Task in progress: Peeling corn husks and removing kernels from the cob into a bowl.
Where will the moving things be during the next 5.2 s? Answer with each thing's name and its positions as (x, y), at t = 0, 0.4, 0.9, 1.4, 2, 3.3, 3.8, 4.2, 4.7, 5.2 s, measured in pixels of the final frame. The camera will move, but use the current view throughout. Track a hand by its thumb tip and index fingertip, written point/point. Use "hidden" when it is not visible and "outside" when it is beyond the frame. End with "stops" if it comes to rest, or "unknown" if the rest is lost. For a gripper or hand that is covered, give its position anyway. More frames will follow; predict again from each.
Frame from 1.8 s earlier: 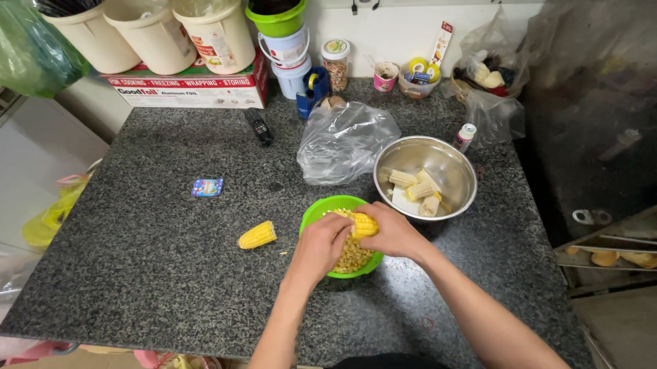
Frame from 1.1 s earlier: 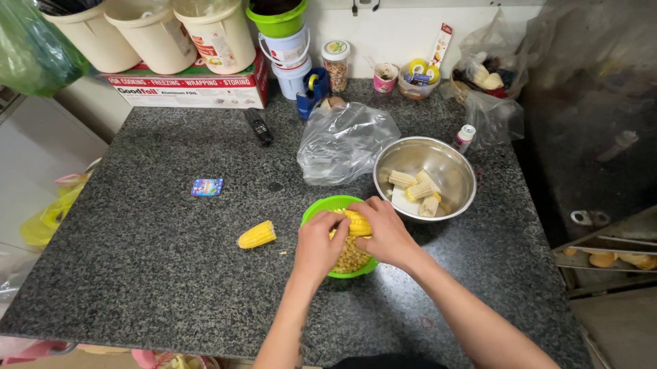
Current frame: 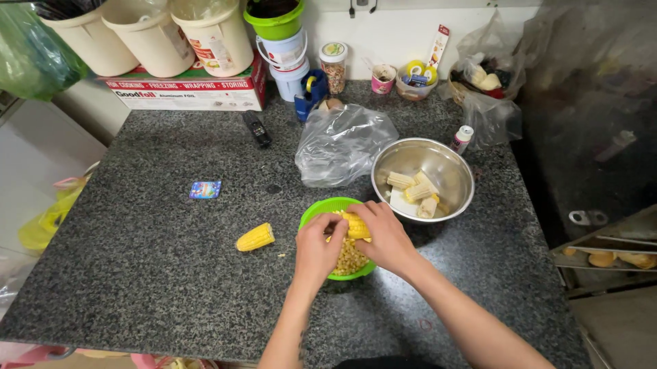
left hand: (345, 224)/(343, 223) (345, 228)/(348, 220) (344, 232)/(341, 223) (347, 232)/(348, 231) (350, 234)/(354, 232) (347, 226)/(347, 225) (355, 238)/(351, 230) (349, 232)/(346, 232) (351, 227)/(348, 224) (348, 227)/(349, 225)

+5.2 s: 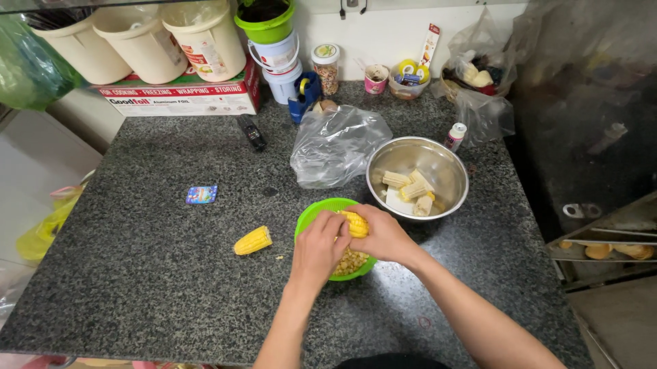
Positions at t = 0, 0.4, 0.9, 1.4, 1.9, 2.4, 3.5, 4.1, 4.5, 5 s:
left hand: (345, 225)/(345, 223) (342, 232)/(341, 225) (343, 226)/(347, 219) (340, 234)/(341, 227) (348, 220)/(349, 217) (339, 227)/(339, 222) (355, 236)/(349, 225) (350, 234)/(349, 234) (352, 229)/(350, 220) (350, 226)/(352, 222)
right hand: (351, 245)/(345, 211) (362, 235)/(356, 201) (354, 245)/(346, 210) (362, 235)/(358, 199) (355, 246)/(346, 212) (355, 239)/(354, 204) (361, 243)/(357, 211) (362, 243)/(355, 211) (366, 240)/(355, 210) (361, 244)/(349, 210)

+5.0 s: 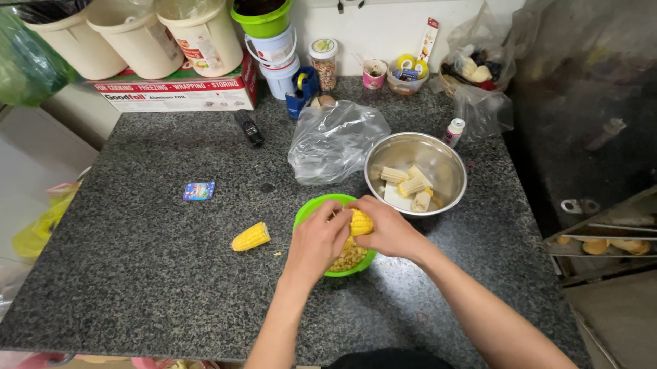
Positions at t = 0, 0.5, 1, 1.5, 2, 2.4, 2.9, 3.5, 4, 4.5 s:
left hand: (348, 223)/(350, 219) (348, 224)/(347, 217) (353, 225)/(350, 219) (355, 220)/(352, 220) (354, 226)/(354, 219) (350, 225)/(354, 219) (358, 237)/(353, 224) (350, 235)/(348, 223) (356, 226)/(352, 225) (348, 232)/(348, 223)
right hand: (360, 241)/(347, 207) (352, 245)/(349, 210) (367, 233)/(360, 199) (363, 238)/(351, 206) (363, 238)/(353, 205) (360, 241)/(355, 209) (364, 244)/(354, 210) (363, 236)/(359, 201) (353, 241)/(349, 208) (367, 230)/(361, 197)

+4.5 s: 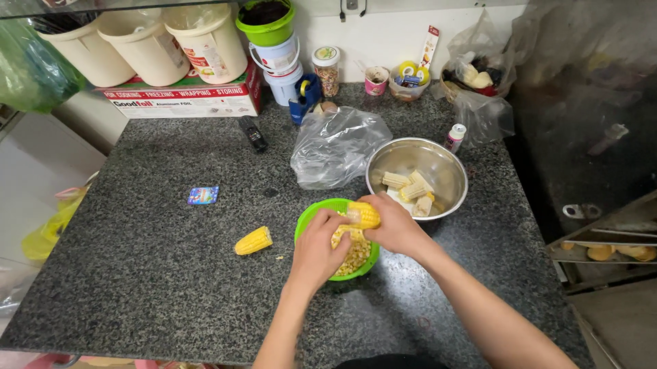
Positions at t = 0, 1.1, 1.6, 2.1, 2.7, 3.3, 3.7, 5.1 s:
yellow corn cob half: (363, 215) (361, 216) (359, 227) (358, 218) (350, 221) (356, 225) (358, 217) (356, 227)
left hand: (348, 236)/(348, 228) (338, 240)/(334, 237) (353, 231)/(354, 231) (340, 235)/(341, 228) (341, 228)/(340, 226) (348, 223)/(348, 223) (344, 227)/(344, 227) (352, 225)/(348, 223)
right hand: (367, 235)/(360, 201) (361, 237)/(358, 203) (364, 248)/(351, 217) (359, 239)/(358, 207) (347, 243)/(345, 219) (355, 249)/(348, 215) (359, 239)/(355, 204) (357, 246)/(342, 215)

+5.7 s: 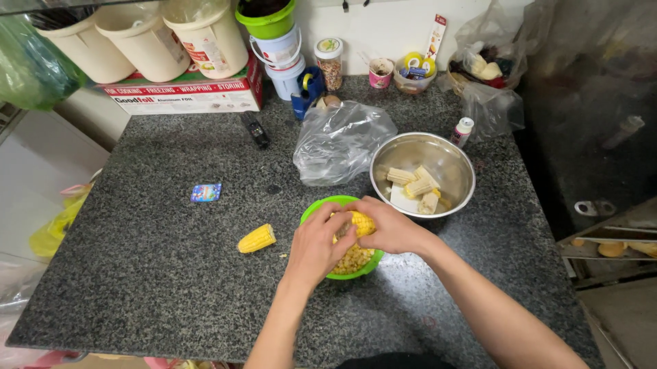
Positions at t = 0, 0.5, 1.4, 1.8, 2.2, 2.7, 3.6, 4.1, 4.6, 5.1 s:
left hand: (356, 229)/(351, 221) (350, 223)/(352, 218) (347, 223)/(342, 217) (346, 222)/(346, 221) (336, 227)/(334, 224) (358, 233)/(354, 231) (351, 232)/(350, 231) (357, 232)/(348, 224) (351, 229)/(352, 226) (353, 221)/(349, 222)
right hand: (362, 245)/(346, 212) (358, 241)/(351, 207) (357, 241)/(347, 205) (352, 244)/(345, 210) (355, 228)/(356, 202) (357, 200)/(353, 215) (354, 206)/(348, 211) (359, 194)/(357, 200) (358, 199)/(352, 208) (357, 203)/(348, 201)

